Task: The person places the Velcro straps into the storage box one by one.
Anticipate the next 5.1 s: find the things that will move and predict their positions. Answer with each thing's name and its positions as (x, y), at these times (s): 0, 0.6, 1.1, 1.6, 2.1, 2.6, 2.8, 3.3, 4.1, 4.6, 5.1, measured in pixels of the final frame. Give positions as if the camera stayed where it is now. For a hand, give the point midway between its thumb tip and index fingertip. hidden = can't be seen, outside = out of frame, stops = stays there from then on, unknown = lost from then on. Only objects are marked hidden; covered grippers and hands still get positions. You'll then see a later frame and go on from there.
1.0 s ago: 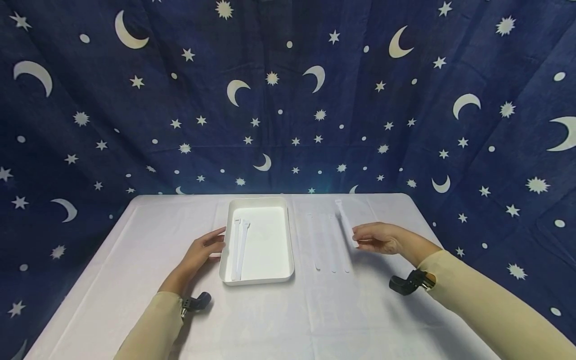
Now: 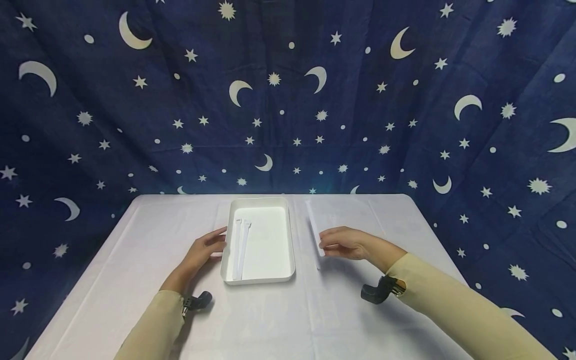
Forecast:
white Velcro strap: (315, 229) (296, 231) (281, 234) (267, 235) (261, 241) (257, 245) stops
right hand: (320, 245) (301, 249) (285, 250) (270, 253) (262, 256) (259, 262) (259, 262) (257, 265) (281, 248) (338, 239) (349, 254)

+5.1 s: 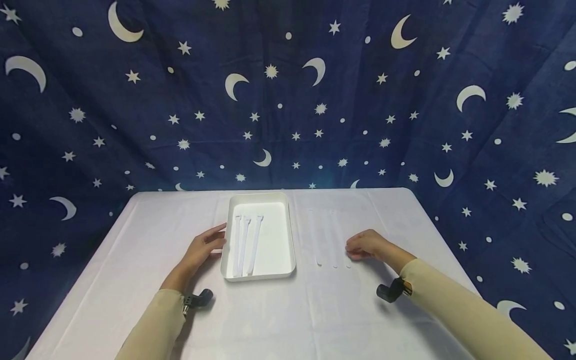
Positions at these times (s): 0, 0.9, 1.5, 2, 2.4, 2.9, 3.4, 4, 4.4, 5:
white Velcro strap: (341, 239) (341, 239) (340, 239) (340, 239) (340, 236) (338, 231) (337, 226) (339, 221) (341, 218) (334, 220)
right hand: (349, 249) (347, 253) (347, 253) (345, 253) (346, 249) (343, 245) (343, 242) (345, 235) (347, 232) (338, 231)

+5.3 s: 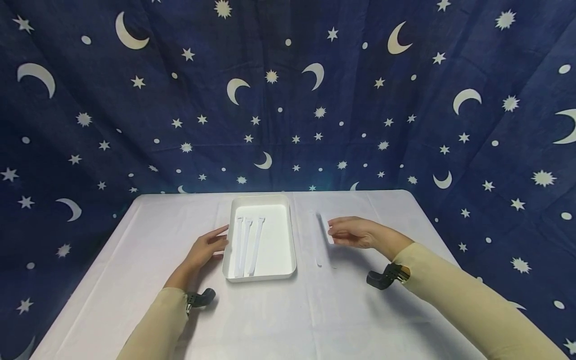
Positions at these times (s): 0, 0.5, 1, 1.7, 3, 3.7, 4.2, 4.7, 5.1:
white Velcro strap: (325, 219) (307, 218) (288, 221) (272, 233) (263, 243) stops
right hand: (331, 230) (312, 231) (292, 234) (274, 243) (265, 258) (296, 238) (337, 245) (336, 251) (336, 252)

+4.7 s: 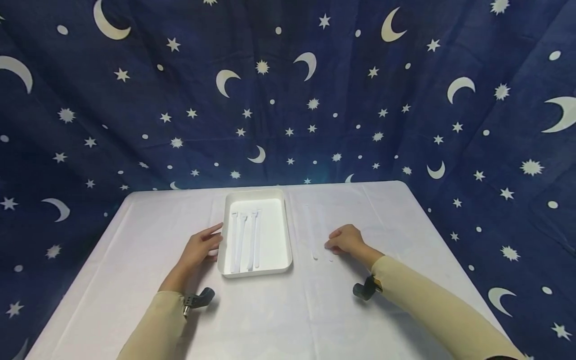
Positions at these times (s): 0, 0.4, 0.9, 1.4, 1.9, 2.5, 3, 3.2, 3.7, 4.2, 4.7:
white Velcro strap: (325, 233) (325, 233) (325, 232) (324, 232) (322, 228) (322, 219) (323, 214) (324, 212) (321, 207) (304, 207) (282, 211)
right hand: (331, 244) (331, 245) (331, 244) (330, 243) (326, 237) (326, 231) (328, 224) (328, 223) (326, 221) (310, 224) (286, 231)

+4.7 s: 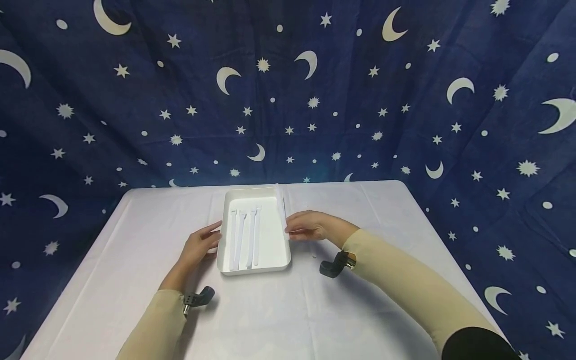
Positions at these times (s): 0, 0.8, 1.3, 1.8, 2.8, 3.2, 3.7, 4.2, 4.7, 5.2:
white Velcro strap: (282, 210) (265, 229) (263, 235) stops
white Velcro strap: (311, 230) (311, 230) (311, 230) (311, 230) (311, 230) (311, 230) (311, 230) (311, 228) (308, 223) (303, 215)
right hand: (286, 229) (268, 244) (265, 251) (266, 251) (316, 243) (315, 245) (315, 244) (313, 241) (314, 239) (309, 229)

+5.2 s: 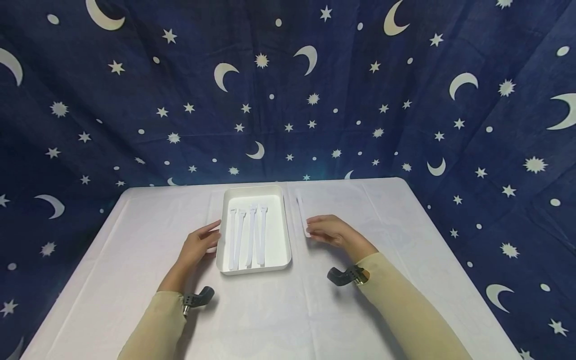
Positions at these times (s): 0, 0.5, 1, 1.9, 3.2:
white Velcro strap: (302, 214) (288, 217) (277, 227) (273, 233) (266, 234)
right hand: (309, 228) (292, 231) (281, 237) (278, 239) (272, 248)

